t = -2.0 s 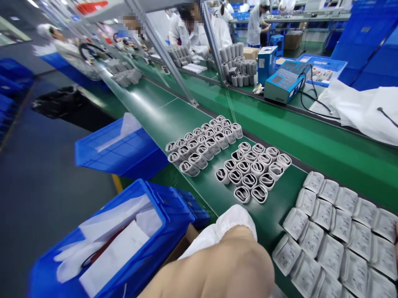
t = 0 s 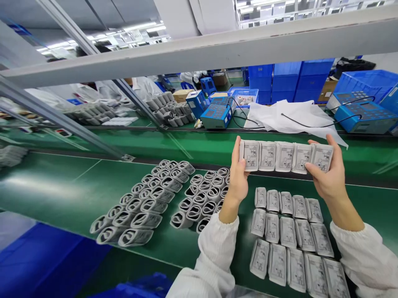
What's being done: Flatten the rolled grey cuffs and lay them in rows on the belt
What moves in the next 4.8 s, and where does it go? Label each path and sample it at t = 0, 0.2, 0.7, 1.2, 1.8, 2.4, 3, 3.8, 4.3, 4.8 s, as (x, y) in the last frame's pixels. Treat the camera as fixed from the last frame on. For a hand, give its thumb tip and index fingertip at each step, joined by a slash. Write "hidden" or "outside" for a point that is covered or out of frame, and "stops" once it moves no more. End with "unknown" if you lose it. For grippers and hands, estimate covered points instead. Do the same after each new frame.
left hand: (241, 155)/(237, 136) (243, 156)/(237, 137) (243, 157)/(239, 136) (244, 159)/(241, 136) (242, 156)/(239, 135) (242, 157)/(239, 136) (238, 153)/(236, 135) (257, 164)/(235, 138) stops
right hand: (303, 163)/(325, 137) (302, 163)/(326, 136) (302, 162)/(324, 137) (301, 162)/(322, 138) (301, 162)/(321, 138) (299, 163)/(317, 140) (302, 164)/(322, 140) unknown

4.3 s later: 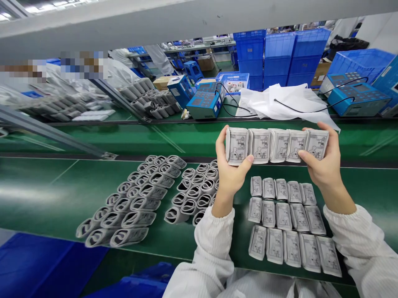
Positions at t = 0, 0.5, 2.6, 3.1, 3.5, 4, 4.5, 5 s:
row of five flattened grey cuffs: (279, 146) (279, 145) (276, 146) (278, 146) (278, 142) (273, 144) (269, 143) (269, 141)
left hand: (253, 155)/(227, 127) (251, 154)/(225, 126) (261, 157)/(225, 125) (265, 163)/(225, 123) (260, 156)/(218, 124) (261, 155)/(223, 127) (254, 152)/(219, 127) (254, 152)/(219, 127)

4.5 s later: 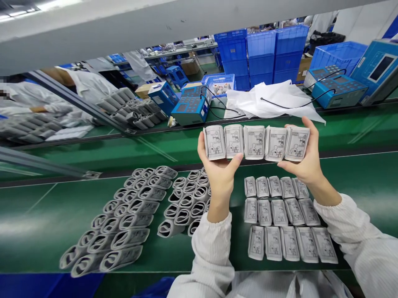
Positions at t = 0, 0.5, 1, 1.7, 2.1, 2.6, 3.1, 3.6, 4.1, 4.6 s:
left hand: (240, 153)/(202, 131) (240, 153)/(202, 131) (239, 155)/(200, 130) (239, 155)/(201, 131) (242, 154)/(204, 130) (241, 154)/(202, 131) (250, 159)/(204, 133) (246, 157)/(201, 132) (239, 156)/(198, 131) (239, 155)/(197, 130)
right hand: (276, 167)/(302, 119) (275, 164)/(302, 119) (277, 164)/(300, 122) (276, 167)/(299, 122) (275, 163)/(299, 121) (274, 165)/(298, 120) (278, 154)/(296, 124) (271, 162)/(291, 122) (273, 165)/(295, 121) (277, 166)/(294, 123)

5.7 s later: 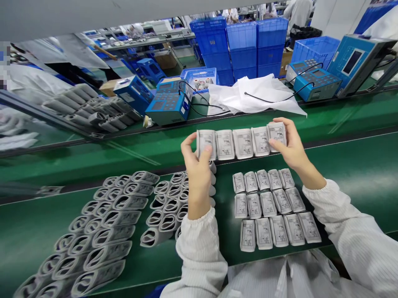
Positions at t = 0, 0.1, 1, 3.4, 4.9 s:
row of five flattened grey cuffs: (243, 143) (250, 146) (258, 160) hidden hidden
row of five flattened grey cuffs: (262, 180) (262, 180) (262, 180) (241, 151) (239, 153)
left hand: (209, 145)/(194, 134) (228, 154)/(212, 136) (239, 168)/(232, 169) (190, 155)/(198, 157) (181, 153)/(201, 162)
right hand: (268, 142)/(273, 121) (272, 146)/(277, 129) (283, 169)/(287, 167) (278, 129)/(282, 137) (277, 130)/(281, 138)

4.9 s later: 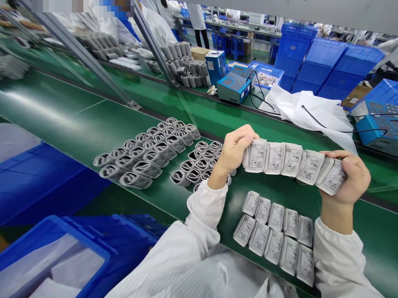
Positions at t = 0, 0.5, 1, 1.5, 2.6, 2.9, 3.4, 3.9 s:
left hand: (255, 133)/(256, 148) (249, 130)/(245, 146) (252, 134)/(241, 145) (252, 133)/(241, 145) (252, 133)/(240, 145) (251, 133)/(239, 145) (247, 133)/(236, 145) (246, 132)/(236, 145)
right hand: (340, 160)/(339, 169) (345, 161)/(342, 172) (347, 164)/(343, 176) (349, 164)/(344, 178) (348, 165)/(344, 177) (344, 164)/(341, 176) stops

